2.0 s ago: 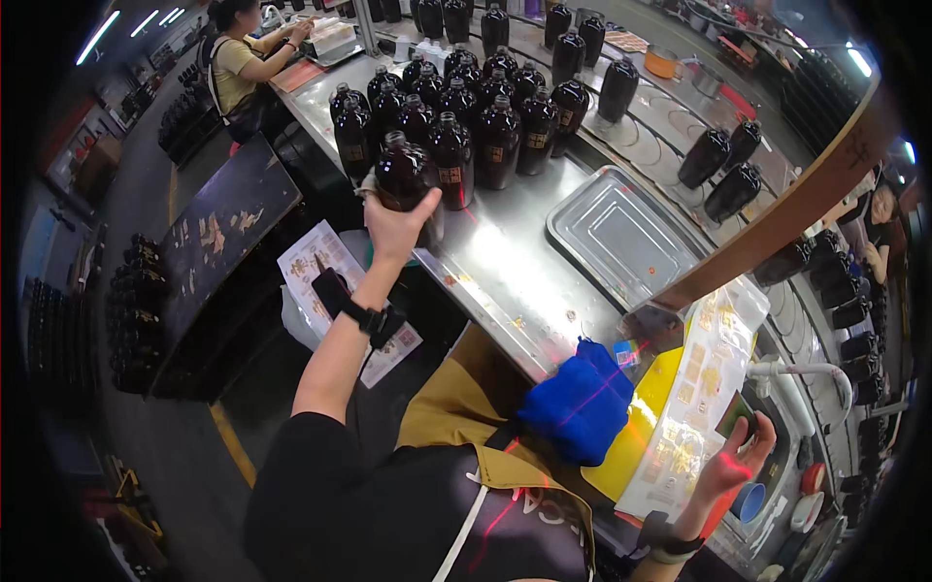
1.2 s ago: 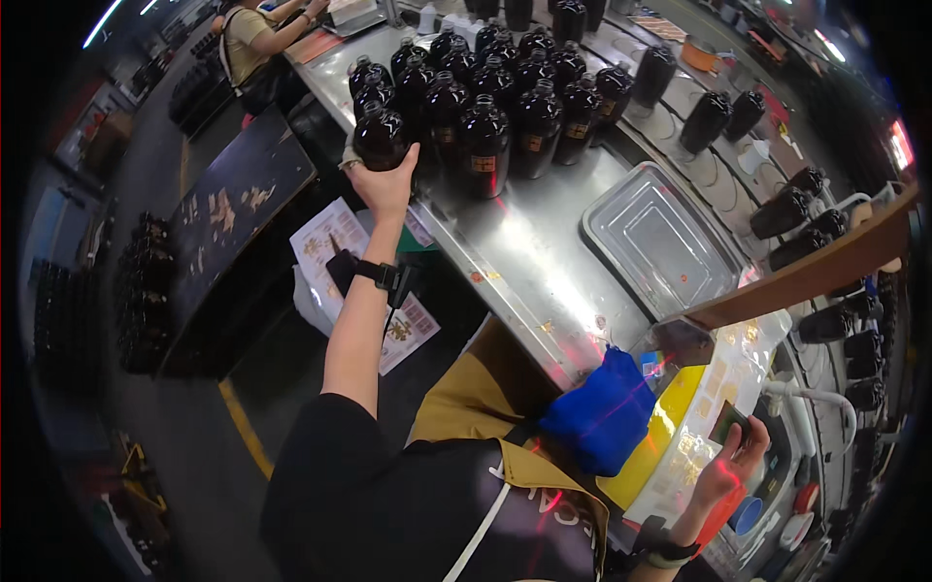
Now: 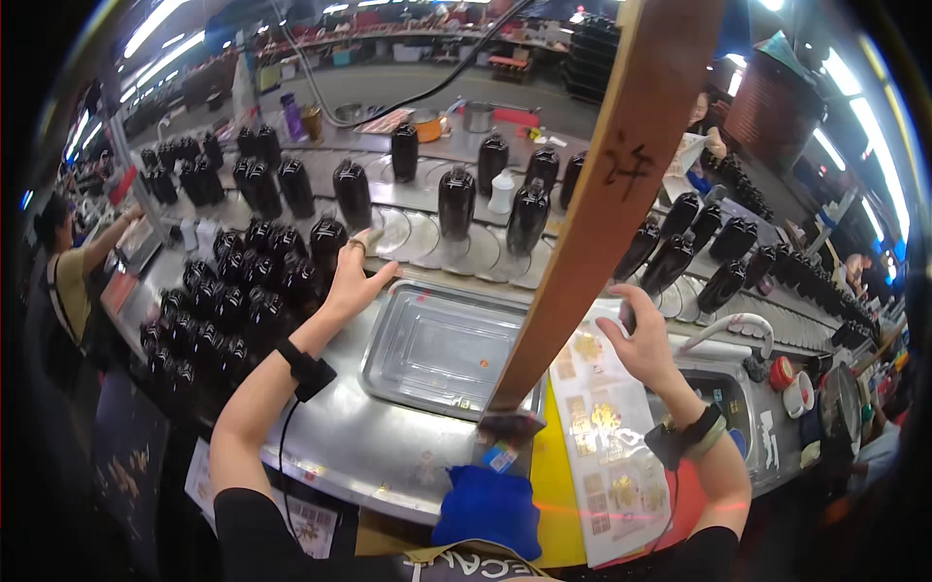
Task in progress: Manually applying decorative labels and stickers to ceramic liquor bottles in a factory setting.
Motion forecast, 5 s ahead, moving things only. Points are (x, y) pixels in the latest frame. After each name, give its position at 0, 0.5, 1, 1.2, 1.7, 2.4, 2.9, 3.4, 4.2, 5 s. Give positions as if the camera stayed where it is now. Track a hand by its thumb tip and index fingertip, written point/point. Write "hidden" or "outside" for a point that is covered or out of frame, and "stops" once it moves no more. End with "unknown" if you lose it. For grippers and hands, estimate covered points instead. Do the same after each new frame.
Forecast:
plain dark glossy bottle: (456, 204) (496, 214) (532, 225) (509, 231) (407, 307) (412, 325) stops
dark glossy liquor bottle: (529, 217) (529, 217) (611, 232) (620, 235) (634, 256) (558, 525) (503, 523) (516, 485) (510, 467) (517, 477)
small dark green squeegee card: (626, 313) hidden hidden hidden hidden (648, 500) (570, 497) (552, 487) hidden hidden
left hand: (394, 268)/(377, 234) (529, 201)/(499, 164) (546, 222)/(527, 193) (525, 231)/(506, 199) (423, 308)/(410, 270) (491, 478)/(471, 371) (509, 484)/(525, 473) (510, 445)/(515, 444) (510, 514)/(480, 471) (514, 542)/(495, 483)
right hand: (602, 319)/(616, 291) (569, 224)/(588, 184) (600, 242)/(616, 216) (606, 241)/(620, 214) (635, 263)/(652, 239) (588, 539)/(623, 485) (539, 496)/(556, 457) (535, 478)/(548, 444) (664, 394)/(664, 400) (663, 394)/(666, 399)

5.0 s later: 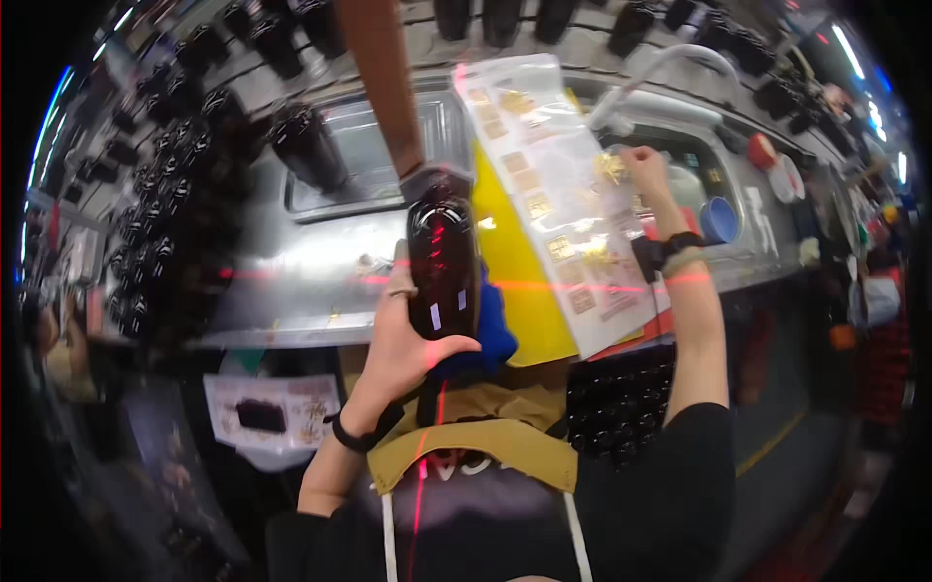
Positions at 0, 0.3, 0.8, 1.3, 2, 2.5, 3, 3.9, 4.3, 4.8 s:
small dark green squeegee card: hidden (625, 154) (576, 256) (491, 202) (469, 206) (471, 206) (490, 245) (490, 238) (493, 263) (496, 261)
gold calligraphy decal: (612, 167) (582, 154) (483, 275) (442, 268) stops
left hand: (470, 344)/(424, 278) (455, 331)/(414, 270) (459, 369)/(405, 259) (453, 305)/(412, 248) (451, 311)/(403, 250) (451, 312)/(398, 249) (413, 260)/(395, 228) stops
right hand: (606, 150)/(611, 157) (598, 142)/(602, 135) (517, 255)/(515, 239) (451, 204)/(455, 188) (421, 213)/(440, 204) (420, 213)/(440, 205) (451, 235)/(454, 213) (446, 231)/(454, 214) (450, 267)/(463, 223) (451, 268)/(464, 220)

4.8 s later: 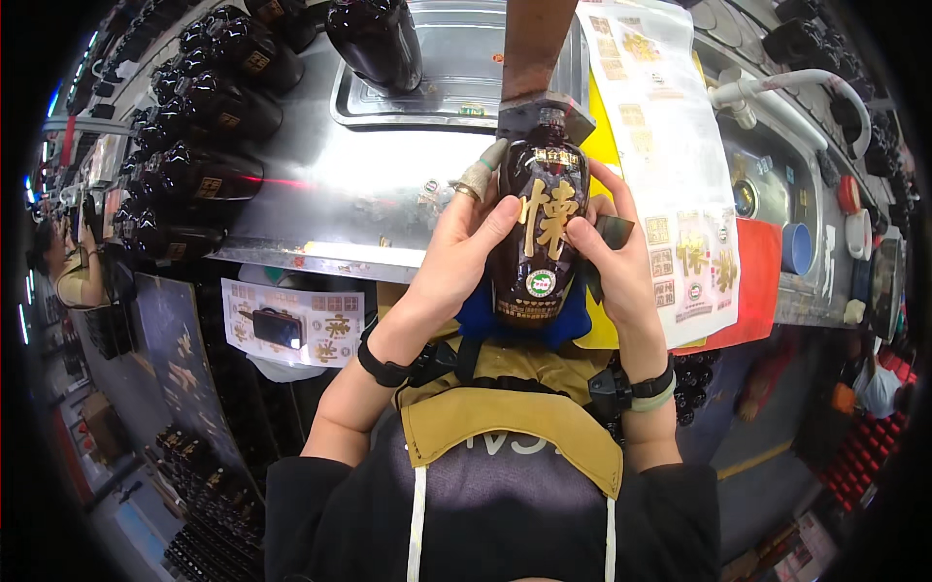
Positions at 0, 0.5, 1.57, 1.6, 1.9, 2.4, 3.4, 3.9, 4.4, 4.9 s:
dark glossy liquor bottle: (539, 226) (537, 221) (540, 223) (537, 219) (524, 227) (538, 220) (512, 195) (551, 199) (536, 216) (537, 213)
small dark green squeegee card: (612, 234) (609, 243) hidden hidden hidden (602, 196) (617, 208) (645, 233) (603, 251) (613, 249)
gold calligraphy decal: (546, 226) (540, 224) (545, 231) (545, 225) (526, 228) (531, 216) (504, 178) (551, 184) (541, 204) (544, 200)
left hand: (516, 196)/(505, 148) (537, 232)/(503, 154) (551, 244)/(515, 164) (548, 246)/(514, 169) (531, 244)/(503, 177) (512, 258)/(484, 172) (520, 192)/(495, 159) (540, 251)/(504, 177) (534, 287)/(486, 188) (532, 273)/(489, 177)
right hand: (560, 226)/(584, 168) (557, 242)/(585, 170) (588, 206)/(558, 163) (588, 199)/(558, 154) (571, 188)/(556, 151) (602, 187)/(613, 159) (612, 208)/(620, 183) (654, 221)/(660, 195) (543, 260)/(580, 188) (555, 268)/(588, 182)

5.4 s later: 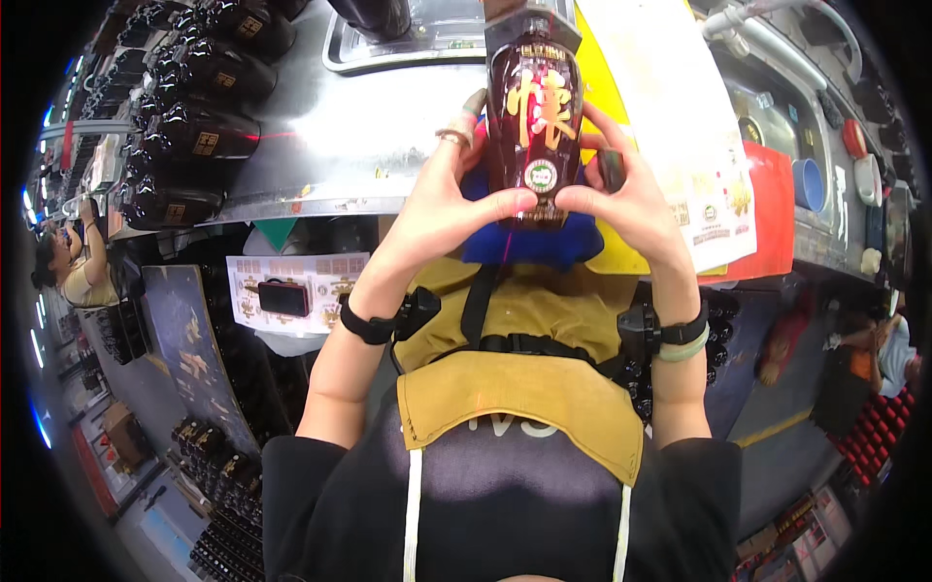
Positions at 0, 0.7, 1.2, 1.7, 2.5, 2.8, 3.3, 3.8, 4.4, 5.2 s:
small dark green squeegee card: (609, 170) hidden hidden (603, 183) (597, 192) (595, 195) (615, 134) (600, 125) (621, 88) (592, 65)
gold calligraphy decal: (540, 118) (543, 115) (543, 119) (543, 118) (543, 117) (543, 117) (543, 117) (543, 117) (545, 138) (546, 133)
left hand: (535, 201)/(482, 101) (520, 165)/(476, 103) (474, 139)/(471, 105) (510, 186)/(483, 116) (410, 245)/(464, 142) (538, 303)/(502, 184) (540, 232)/(484, 115) (562, 200)/(514, 93) (550, 95)/(523, 62) (561, 92)/(538, 57)
right hand: (555, 202)/(580, 110) (594, 153)/(570, 135) (556, 295)/(540, 284) (559, 189)/(586, 148) (532, 310)/(513, 302) (595, 196)/(604, 171) (621, 123)/(626, 104) (598, 115)/(602, 93) (605, 57)/(597, 43) (533, 71)/(554, 62)

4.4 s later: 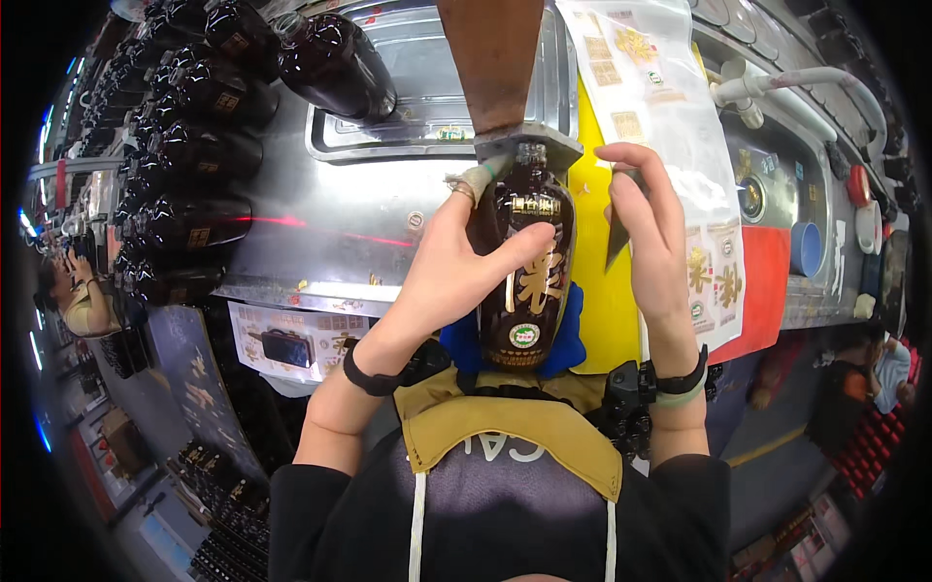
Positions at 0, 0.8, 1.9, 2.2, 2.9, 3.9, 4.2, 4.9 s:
small dark green squeegee card: (619, 221) (591, 193) (601, 209) (601, 210) (604, 246) (584, 270) (594, 211) (594, 254)
left hand: (543, 233)/(518, 170) (553, 238)/(533, 170) (522, 197)/(525, 182) (520, 200)/(524, 181) (517, 201)/(528, 176) (514, 196)/(525, 172) (517, 197)/(524, 172) (509, 202)/(511, 169)
right hand: (606, 184)/(601, 160) (527, 204)/(550, 182) (547, 209)/(556, 185) (547, 209)/(556, 183) (588, 196)/(588, 165) (590, 247)/(586, 216) (563, 200)/(571, 187) (575, 197)/(564, 185)

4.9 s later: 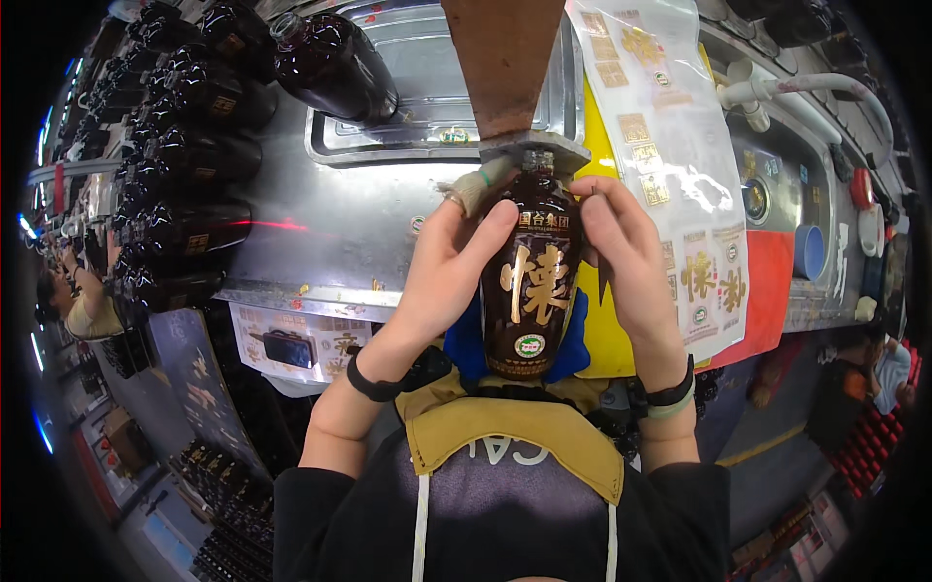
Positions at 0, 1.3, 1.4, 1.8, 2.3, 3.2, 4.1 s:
small dark green squeegee card: (600, 262) (599, 245) (608, 205) (543, 178) (531, 288) (595, 237) (590, 231)
left hand: (513, 209)/(515, 173) (566, 308)/(515, 226) (563, 309)/(511, 223) (507, 303)/(484, 214) (415, 313)/(455, 195) (560, 346)/(507, 240) (533, 325)/(513, 252)
right hand: (581, 204)/(569, 190) (601, 209)/(598, 192) (609, 190)/(603, 169) (564, 178)/(525, 152) (520, 344)/(497, 334) (599, 216)/(600, 194) (591, 227)/(603, 195)

